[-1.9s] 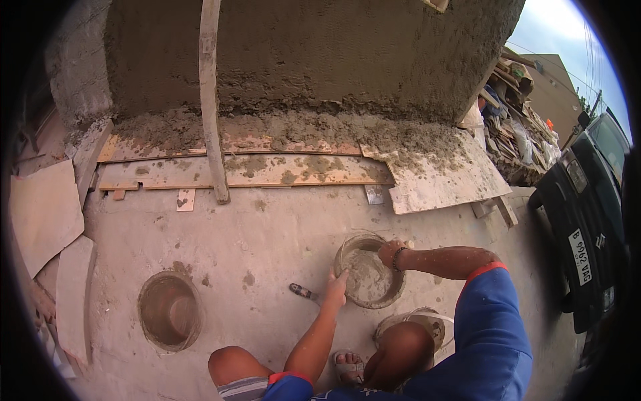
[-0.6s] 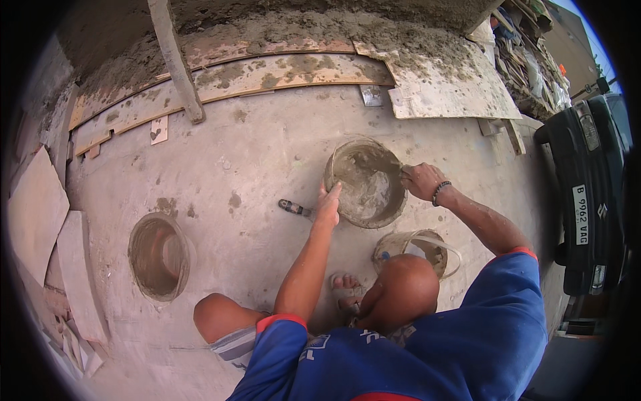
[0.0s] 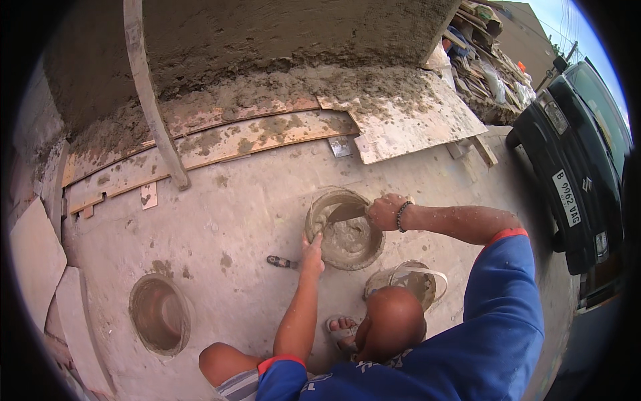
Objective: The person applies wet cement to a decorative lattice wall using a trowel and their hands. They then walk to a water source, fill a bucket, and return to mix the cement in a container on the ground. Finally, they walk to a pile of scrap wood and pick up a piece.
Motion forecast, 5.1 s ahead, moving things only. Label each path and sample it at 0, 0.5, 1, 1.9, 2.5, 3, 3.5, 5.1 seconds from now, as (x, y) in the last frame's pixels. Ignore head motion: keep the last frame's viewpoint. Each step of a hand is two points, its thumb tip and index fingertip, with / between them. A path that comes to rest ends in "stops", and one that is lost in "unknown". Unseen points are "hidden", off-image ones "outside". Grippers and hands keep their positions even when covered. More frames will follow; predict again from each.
bucket of wet cement: (345, 230) (347, 230) (346, 228) (345, 229) (346, 230) (354, 228) (319, 227) hidden
cement trowel with wooden handle: (355, 212) (356, 230) (355, 212) (348, 229) (350, 224) (376, 194) (343, 168) hidden
left hand: (320, 235)/(310, 228) (323, 235)/(310, 229) (322, 231)/(310, 226) (323, 233)/(313, 229) (326, 243)/(323, 241) (336, 247)/(328, 243) (299, 251)/(294, 241) unknown
right hand: (377, 222)/(377, 219) (373, 238)/(379, 235) (373, 221)/(375, 218) (363, 243)/(366, 241) (363, 236)/(365, 237) (389, 213)/(391, 208) (354, 191)/(354, 191) unknown

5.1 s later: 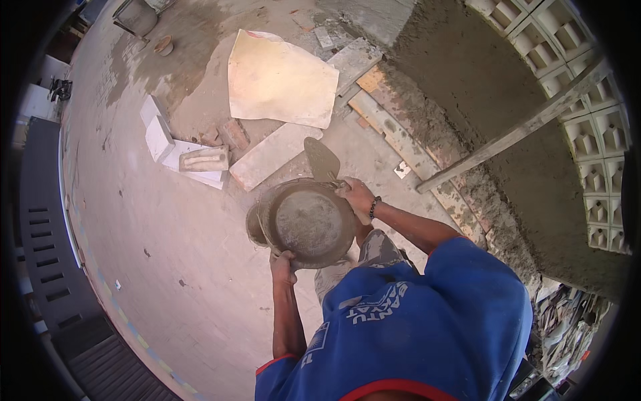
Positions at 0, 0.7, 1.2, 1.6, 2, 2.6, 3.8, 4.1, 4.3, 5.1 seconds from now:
bucket of wet cement: (311, 223) (346, 153) (343, 158) (343, 154) (344, 153) (343, 155) (346, 152) (343, 154) (344, 153) (349, 148)
cement trowel with wooden handle: (324, 167) (361, 130) (402, 133) (409, 132) (411, 122) (407, 118) (406, 94) (404, 94) (406, 95) (364, 135)
left hand: (293, 253)/(287, 240) (332, 168)/(329, 165) (328, 171)/(327, 170) (328, 166)/(325, 165) (329, 167)/(324, 166) (328, 169)/(324, 168) (332, 167)/(330, 167) (330, 167)/(327, 168) (330, 166)/(329, 167) (339, 161)/(336, 158)
right hand: (338, 190)/(340, 185) (367, 141)/(369, 141) (407, 140)/(412, 139) (418, 136)/(421, 139) (420, 125)/(424, 127) (415, 123)/(420, 127) (410, 97)/(415, 100) (410, 98)/(415, 102) (411, 99)/(417, 102) (378, 135)/(378, 132)

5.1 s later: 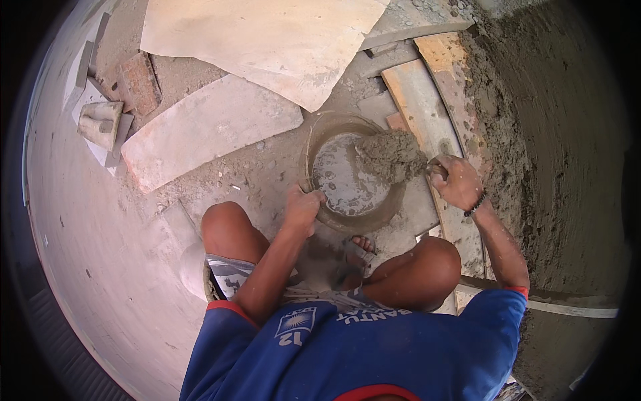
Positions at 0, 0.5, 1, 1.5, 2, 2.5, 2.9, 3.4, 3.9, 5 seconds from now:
bucket of wet cement: (356, 172) (350, 171) (349, 171) (346, 170) (345, 170) (343, 174) (342, 175) (337, 176) (340, 173) (347, 173)
cement trowel with wooden handle: (403, 158) (372, 147) (359, 159) (353, 155) (360, 176) (470, 147) (482, 113) (484, 88) (490, 86) (357, 164)
left hand: (323, 196)/(319, 184) (321, 194)/(317, 182) (318, 188)/(317, 175) (317, 188)/(314, 176) (309, 192)/(310, 180) (303, 196)/(301, 184) (303, 193)/(297, 179) (296, 196)/(292, 185) (299, 194)/(297, 185) (312, 188)/(311, 173)
right hand: (436, 175)/(437, 165) (421, 179)/(412, 160) (390, 183)/(389, 180) (385, 185)/(387, 184) (395, 193)/(396, 190) (484, 169)/(485, 164) (490, 125)/(492, 126) (488, 94)/(490, 99) (496, 100)/(499, 105) (395, 180)/(387, 169)

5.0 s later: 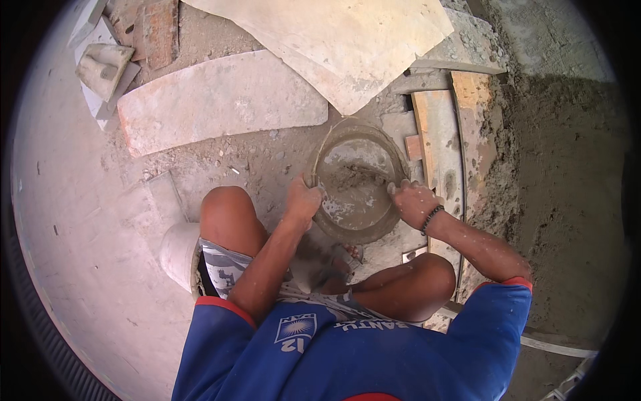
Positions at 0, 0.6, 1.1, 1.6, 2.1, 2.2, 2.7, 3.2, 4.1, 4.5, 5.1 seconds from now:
cement trowel with wooden handle: (371, 176) (359, 176) (378, 161) (364, 197) (372, 158) (372, 161) (383, 163) (361, 215) (381, 169) (384, 151) (365, 199)
right hand: (404, 200)/(398, 187) (389, 202)/(388, 198) (389, 186)/(392, 183) (375, 217)/(376, 214) (390, 186)/(392, 185) (384, 185)/(386, 183) (389, 194)/(394, 190) (359, 214)/(359, 218) (392, 197)/(396, 198) (400, 190)/(403, 187) (361, 210)/(362, 215)

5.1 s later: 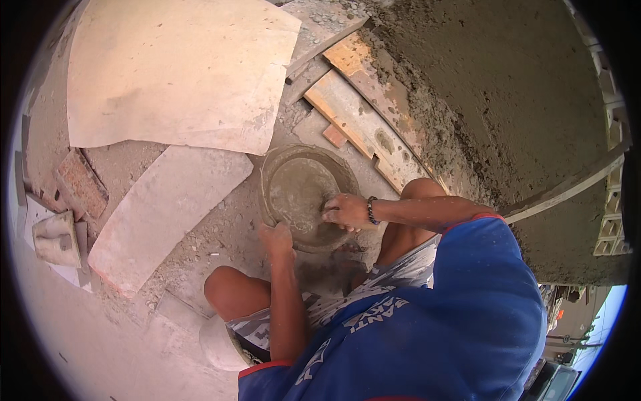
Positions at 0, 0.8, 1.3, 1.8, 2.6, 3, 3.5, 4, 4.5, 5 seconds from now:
cement trowel with wooden handle: (325, 206) (323, 193) (314, 165) (336, 206) (323, 170) (334, 206) (331, 167) (341, 208) (338, 206) (336, 189)
left hand: (285, 223)/(277, 210) (287, 220)/(278, 207) (287, 221)/(278, 210) (291, 222)/(282, 205) (293, 222)/(281, 204) (294, 224)/(286, 209) (296, 224)/(288, 211) (302, 223)/(289, 208) (303, 222)/(291, 205) (305, 226)/(294, 215)
right hand: (328, 217)/(333, 219) (350, 209)/(351, 207) (350, 178)/(351, 175) (340, 218)/(343, 215) (352, 190)/(352, 185) (338, 219)/(342, 217) (373, 191)/(371, 180) (347, 218)/(350, 216) (368, 206)/(372, 198) (354, 204)/(352, 199)

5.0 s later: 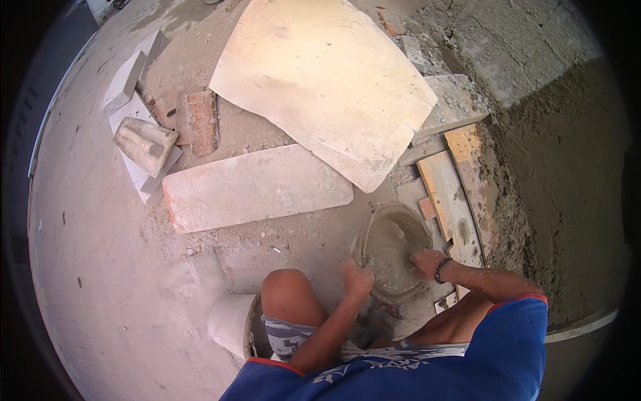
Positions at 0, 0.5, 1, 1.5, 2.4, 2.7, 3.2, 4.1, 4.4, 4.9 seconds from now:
bucket of wet cement: (394, 252) (382, 254) (375, 256) (368, 256) (379, 260) stops
cement trowel with wooden handle: (409, 251) (396, 256) (393, 252) (393, 245) (407, 249) (407, 249) (407, 249) hidden hidden hidden
left hand: (368, 269)/(364, 255) (360, 276)/(354, 265) (349, 276)/(340, 262) (340, 271)/(329, 262) (261, 293)/(251, 260) (178, 362)/(183, 349) (493, 369)/(488, 351) outside unknown
right hand: (416, 271)/(417, 267) (428, 267)/(430, 262) (406, 265)/(407, 262) (414, 264)/(416, 260) (466, 323)/(460, 312) outside unknown

